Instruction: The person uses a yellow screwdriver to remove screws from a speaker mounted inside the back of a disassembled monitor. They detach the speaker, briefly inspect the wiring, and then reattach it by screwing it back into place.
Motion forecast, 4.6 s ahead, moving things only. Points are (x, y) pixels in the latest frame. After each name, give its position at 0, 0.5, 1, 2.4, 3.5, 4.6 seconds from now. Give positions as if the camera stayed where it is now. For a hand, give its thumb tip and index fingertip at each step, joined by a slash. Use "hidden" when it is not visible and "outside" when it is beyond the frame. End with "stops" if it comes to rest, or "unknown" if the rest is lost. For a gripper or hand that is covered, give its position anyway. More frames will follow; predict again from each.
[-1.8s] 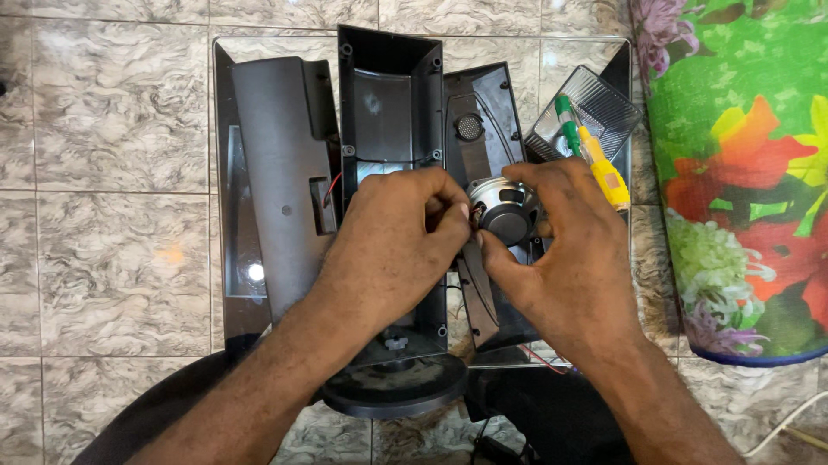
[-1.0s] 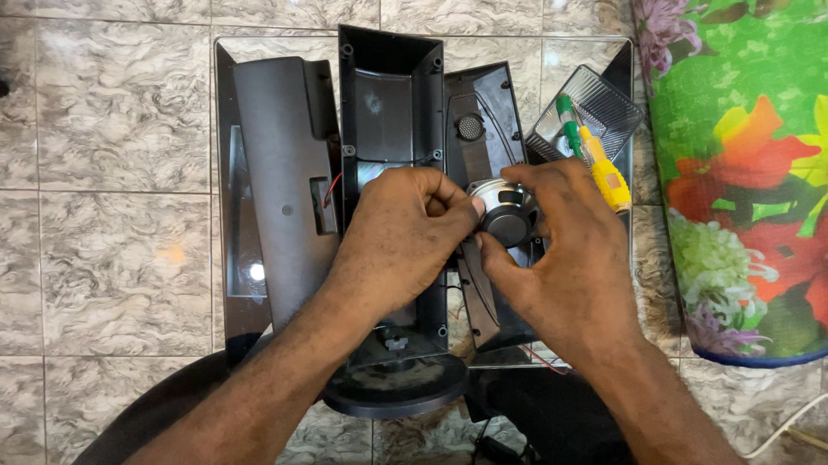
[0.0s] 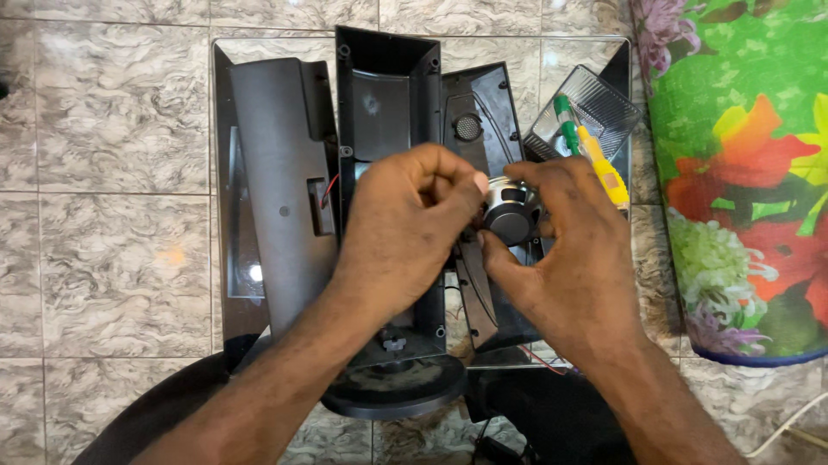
small round speaker driver: (507, 213) (509, 214) (511, 212) (504, 221) (492, 209) (487, 206)
left hand: (482, 184)/(478, 199) (489, 213)/(475, 220) (487, 225)/(482, 222) (454, 160)/(439, 141) (353, 171)/(354, 104) (446, 170)/(439, 140)
right hand: (486, 238)/(508, 168) (487, 241)/(507, 173) (491, 234)/(514, 168) (496, 243)/(514, 179) (488, 228)/(502, 184) (648, 200)/(655, 184)

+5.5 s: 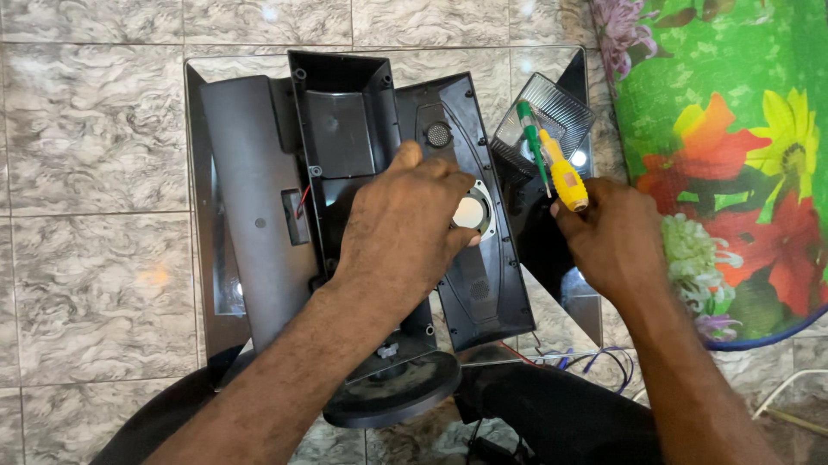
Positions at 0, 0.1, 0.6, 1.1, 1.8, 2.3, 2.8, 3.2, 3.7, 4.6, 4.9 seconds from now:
yellow screwdriver: (560, 168) (560, 168) (560, 168) (560, 168) (560, 168) (566, 171) (596, 160) (724, 193) (579, 241) (565, 241) (553, 248)
right hand: (554, 210)/(572, 201) (555, 219)/(566, 218) (513, 239)/(511, 235) (498, 242)/(497, 236) (496, 239)/(503, 232) (552, 221)/(591, 169) (586, 179)/(606, 136) (752, 189)/(716, 165) (594, 244)/(588, 225) (553, 247)/(575, 227) (540, 256)/(549, 231)

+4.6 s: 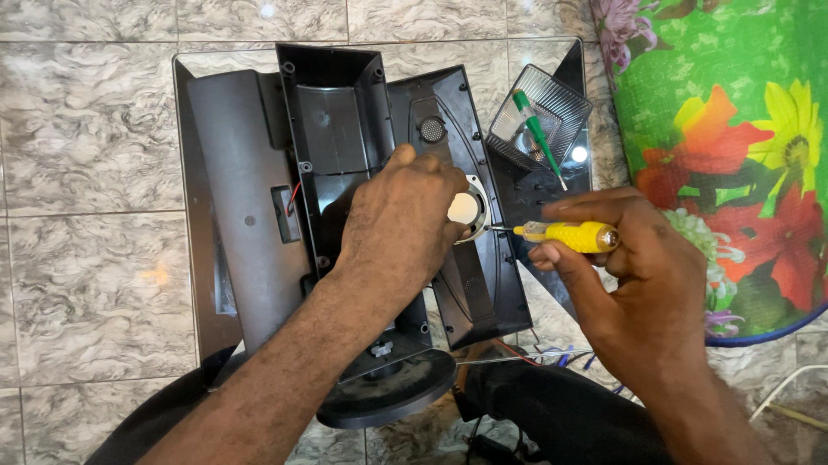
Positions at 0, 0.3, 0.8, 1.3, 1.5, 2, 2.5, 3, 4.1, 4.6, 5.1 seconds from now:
right hand: (548, 241)/(570, 220) (535, 250)/(543, 224) (543, 238)/(536, 195) (546, 230)/(544, 184) (544, 235)/(540, 184) (544, 229)/(543, 181) (547, 241)/(545, 170) (545, 238)/(545, 171) (539, 220)/(548, 190) (543, 223)/(553, 186) (537, 232)/(561, 220)

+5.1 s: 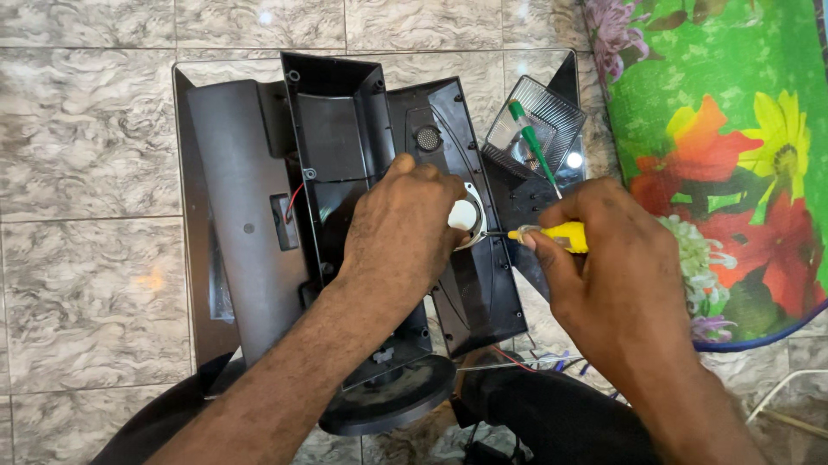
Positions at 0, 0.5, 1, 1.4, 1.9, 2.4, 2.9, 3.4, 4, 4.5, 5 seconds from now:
small round speaker driver: (462, 214) (453, 217) (451, 216) (453, 218) (449, 221) (448, 223) (451, 222) (451, 220) (464, 224) stops
yellow screwdriver: (549, 236) (548, 238) (685, 215) (584, 223) (575, 223) (573, 232) (570, 250) (533, 217) (522, 211) stops
left hand: (449, 236)/(449, 215) (443, 230)/(445, 211) (447, 241)/(444, 213) (450, 249)/(446, 212) (486, 302)/(469, 269) (495, 331)/(462, 259) (487, 335)/(453, 277) (443, 292)/(457, 256) (442, 248)/(445, 219) stops
right hand: (530, 237)/(554, 225) (535, 238)/(564, 219) (698, 189)/(720, 165) (543, 208)/(562, 208) (536, 210)/(553, 211) (541, 218)/(555, 217) (532, 248)/(538, 246) (492, 201)/(499, 201) (487, 193)/(494, 191) (485, 192)/(490, 190) (486, 194)/(487, 189)

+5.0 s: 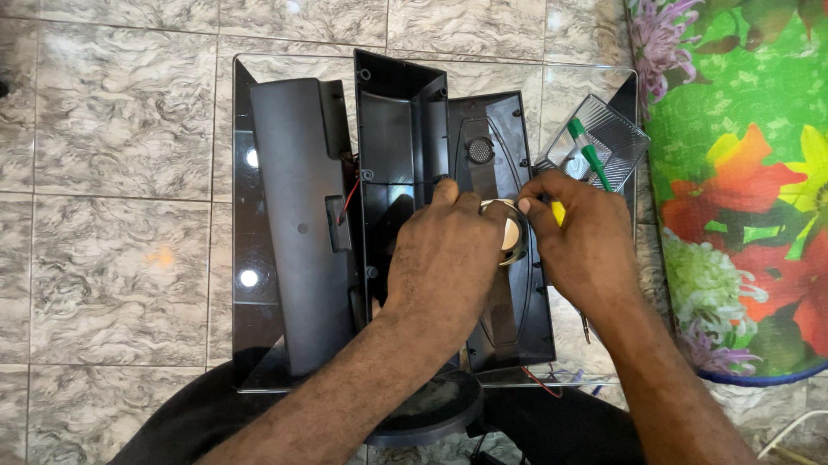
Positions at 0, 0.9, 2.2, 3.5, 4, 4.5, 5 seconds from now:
yellow screwdriver: (560, 221) (558, 216) (550, 217) (614, 228) (615, 171) (606, 172) (600, 173)
right hand: (524, 202)/(525, 198) (523, 202)/(527, 200) (519, 200)/(524, 196) (604, 147)/(609, 151) (605, 165)/(648, 133) (596, 165)/(633, 139) (582, 175)/(616, 138)

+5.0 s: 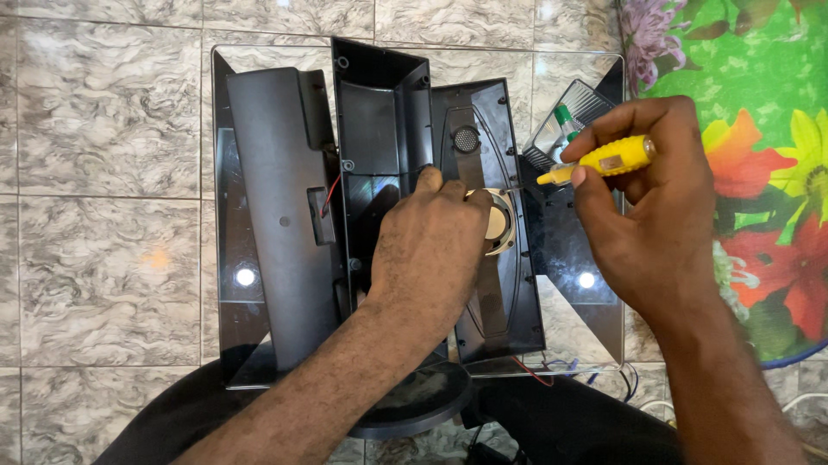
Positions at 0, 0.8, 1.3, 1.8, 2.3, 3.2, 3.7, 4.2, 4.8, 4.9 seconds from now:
yellow screwdriver: (590, 164) (575, 167) (571, 159) (575, 169) stops
left hand: (456, 254)/(465, 216) (459, 252)/(463, 218) (465, 247)/(466, 216) (461, 252)/(462, 217) (467, 246)/(470, 217) (460, 241)/(465, 217) (468, 242)/(470, 217) (461, 244)/(468, 215) (452, 244)/(462, 221) (464, 245)/(464, 222)
right hand: (572, 166)/(606, 127) (567, 180)/(584, 135) (544, 163)/(557, 118) (571, 150)/(558, 111) (561, 155)/(565, 113) (563, 165)/(561, 113) (562, 159)/(565, 110) (571, 182)/(568, 106) (569, 183)/(576, 91) (571, 184)/(575, 99)

